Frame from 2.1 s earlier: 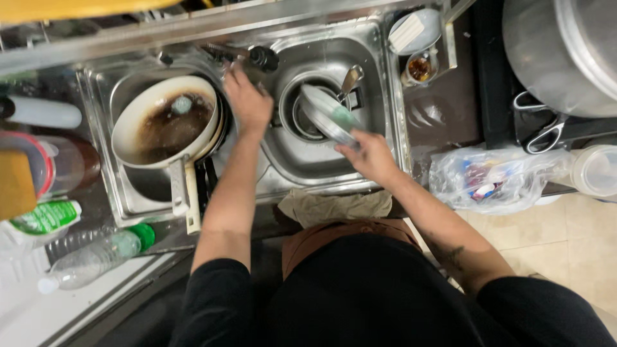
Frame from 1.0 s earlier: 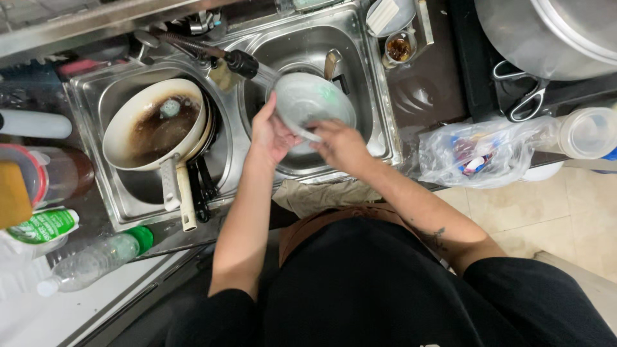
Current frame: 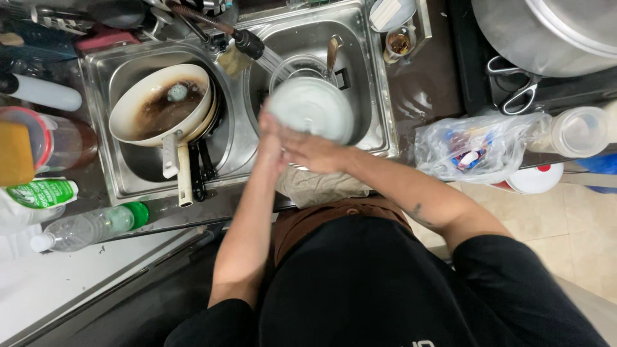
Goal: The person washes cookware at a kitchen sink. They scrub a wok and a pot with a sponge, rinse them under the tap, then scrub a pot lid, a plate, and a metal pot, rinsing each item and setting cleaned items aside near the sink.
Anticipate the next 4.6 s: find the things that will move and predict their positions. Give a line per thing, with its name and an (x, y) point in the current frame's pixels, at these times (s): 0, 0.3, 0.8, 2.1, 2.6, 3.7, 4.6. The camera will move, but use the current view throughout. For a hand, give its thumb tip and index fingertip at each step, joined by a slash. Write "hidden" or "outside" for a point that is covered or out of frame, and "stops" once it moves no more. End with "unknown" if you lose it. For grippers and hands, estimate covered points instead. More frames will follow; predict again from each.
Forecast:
aluminium pot lid with black knob: (310, 114) (308, 127) (291, 116) (301, 110) (277, 76) (284, 83) (328, 109)
grey-green scouring pad: hidden (316, 111) hidden hidden (310, 128) hidden hidden
left hand: (268, 115)/(270, 101) (270, 116)/(272, 102) (255, 114)/(263, 109) (274, 74)/(280, 106) (245, 107)/(258, 85) (268, 98)/(295, 84) (285, 100)/(313, 88)
right hand: (291, 150)/(283, 132) (311, 136)/(304, 116) (310, 142)/(320, 128) (315, 83)/(318, 88) (336, 79)/(315, 71) (285, 100)/(283, 66) (274, 116)/(246, 99)

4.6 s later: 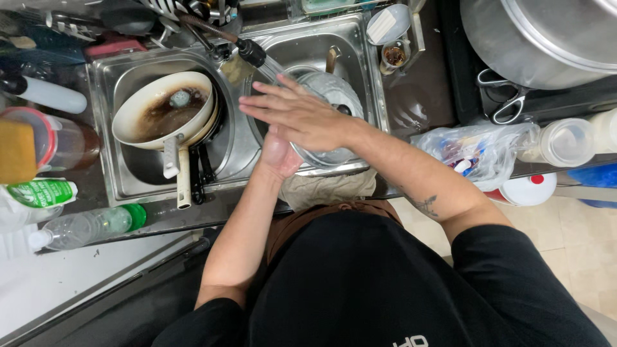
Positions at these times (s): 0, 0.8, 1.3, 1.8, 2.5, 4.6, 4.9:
aluminium pot lid with black knob: (326, 116) (300, 82) (291, 115) (299, 120) (310, 121) (277, 132) (295, 123)
left hand: (285, 105)/(312, 96) (284, 118)/(252, 98) (265, 123)/(280, 111) (262, 128)/(266, 97) (262, 119)/(276, 106) (246, 141)/(240, 128) (262, 130)/(258, 116)
right hand: (274, 120)/(248, 103) (353, 61)/(332, 73) (262, 144)/(263, 143) (287, 145)/(284, 141) (289, 134)/(282, 122) unknown

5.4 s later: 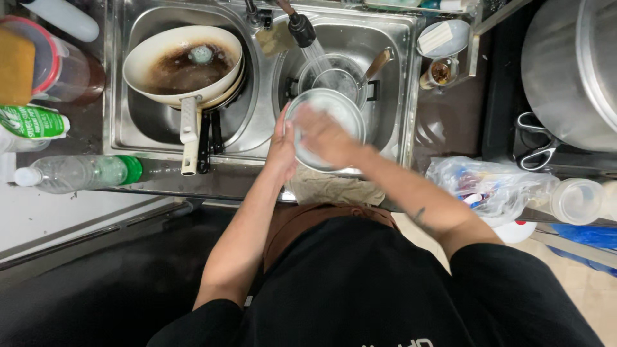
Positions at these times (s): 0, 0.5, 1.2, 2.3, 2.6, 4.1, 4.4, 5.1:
aluminium pot lid with black knob: (325, 129) (323, 131) (301, 121) (286, 85) (300, 100) (204, 68) (190, 56) (190, 56)
mesh strainer basket with wooden handle: (335, 82) (335, 82) (335, 82) (335, 82) (335, 82) (334, 93) (334, 95) (329, 103)
flexible faucet with black spray head: (301, 30) (301, 30) (301, 30) (301, 30) (301, 30) (301, 30) (301, 32) (294, 46)
grey-green scouring pad: (304, 125) (303, 129) (313, 142) (327, 83) hidden hidden hidden hidden
left hand: (282, 119)/(282, 102) (285, 122)/(284, 105) (261, 109)/(266, 101) (264, 98)/(284, 81) (302, 113)/(314, 118) (184, 70)/(163, 61) (302, 54)/(281, 18) (302, 59)/(286, 40)
right hand: (305, 144)/(298, 118) (307, 145)/(298, 117) (316, 147)/(324, 139) (327, 106)/(321, 100) (322, 91)/(316, 85) (367, 87)/(362, 81) (354, 149)/(352, 144) (372, 170)/(376, 143)

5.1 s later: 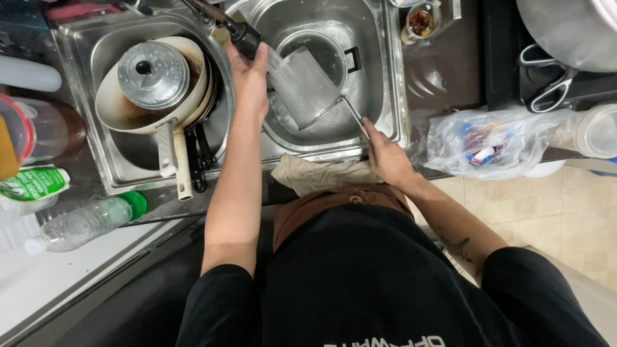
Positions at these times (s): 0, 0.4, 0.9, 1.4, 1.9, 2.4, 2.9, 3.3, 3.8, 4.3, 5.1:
mesh strainer basket with wooden handle: (305, 87) (301, 90) (297, 84) (304, 98) (340, 78) (353, 54) (355, 61) (335, 92) (315, 74) (284, 60) (277, 48)
flexible faucet with black spray head: (246, 40) (244, 40) (248, 33) (247, 35) (250, 25) (246, 28) stops
left hand: (263, 47)/(242, 31) (258, 43)/(245, 34) (253, 30)/(248, 29) (254, 29)/(245, 27) (262, 27)/(244, 19) (221, 25)/(222, 14) (255, 42)/(265, 45) (283, 83)/(320, 69) (274, 71)/(302, 52) (239, 61)/(267, 36) (220, 51)/(248, 23)
right hand: (368, 146)/(366, 117) (370, 146)/(362, 117) (356, 139)/(355, 116) (367, 150)/(366, 127) (391, 141)/(396, 124) (403, 133)/(394, 124) (403, 141)/(405, 118) (409, 158)/(392, 123) (325, 106)/(317, 85) (319, 117)/(302, 103) (298, 105)/(297, 63)

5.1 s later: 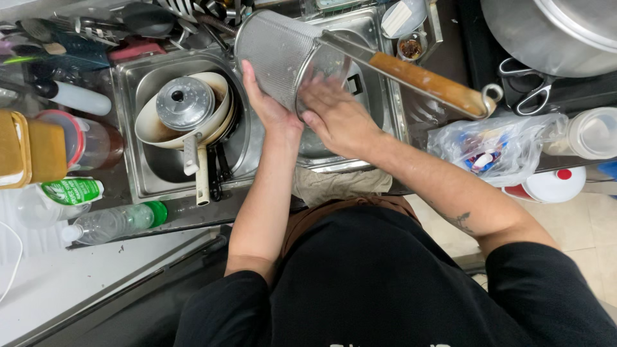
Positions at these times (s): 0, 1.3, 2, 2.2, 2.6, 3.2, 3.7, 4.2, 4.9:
mesh strainer basket with wooden handle: (287, 63) (301, 132) (336, 127) (327, 126) (311, 121) (286, 114) (267, 104) (272, 99) (295, 65)
small metal pot with black handles: (337, 89) (337, 89) (337, 89) (337, 89) (337, 89) (317, 92) (310, 98) (332, 99) (366, 33)
left hand: (242, 68)/(266, 50) (259, 136)/(249, 118) (264, 140)/(254, 126) (265, 141)/(250, 128) (268, 136)/(251, 127) (276, 139)/(250, 131) (272, 144)/(247, 132) (276, 142)/(249, 122) (293, 85)/(282, 86)
right hand: (304, 107)/(304, 76) (307, 139)/(296, 134) (448, 143)/(439, 141) (551, 173)/(549, 163) (510, 154)/(511, 155) (356, 92)/(363, 82) (341, 105)/(335, 115) (341, 109)/(347, 117) (385, 85)/(388, 103)

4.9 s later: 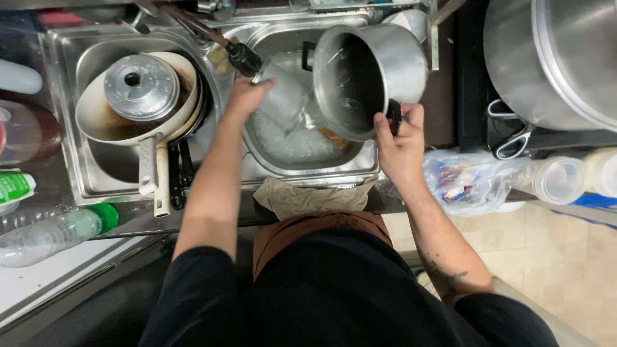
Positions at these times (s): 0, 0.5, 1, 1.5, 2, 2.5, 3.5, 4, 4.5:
mesh strainer basket with wooden handle: (282, 96) (258, 60) stops
small metal pot with black handles: (368, 82) (350, 83) (332, 83) (321, 88) (311, 99) (287, 119) (289, 121) (292, 107) (285, 103)
left hand: (272, 84)/(259, 81) (240, 52)/(213, 26) (237, 60)/(225, 39) (287, 99)/(286, 98) (261, 65)/(267, 59) (236, 88)/(235, 82) (244, 82)/(244, 75) (241, 79)/(238, 71) (235, 82)/(230, 74)
right hand: (375, 116)/(376, 135) (355, 123)/(362, 139) (344, 112)/(350, 131) (337, 112)/(332, 125) (347, 118)/(352, 129) (307, 86)/(307, 80) (252, 101)/(249, 84) (259, 143)/(242, 81) (301, 135)/(302, 123)

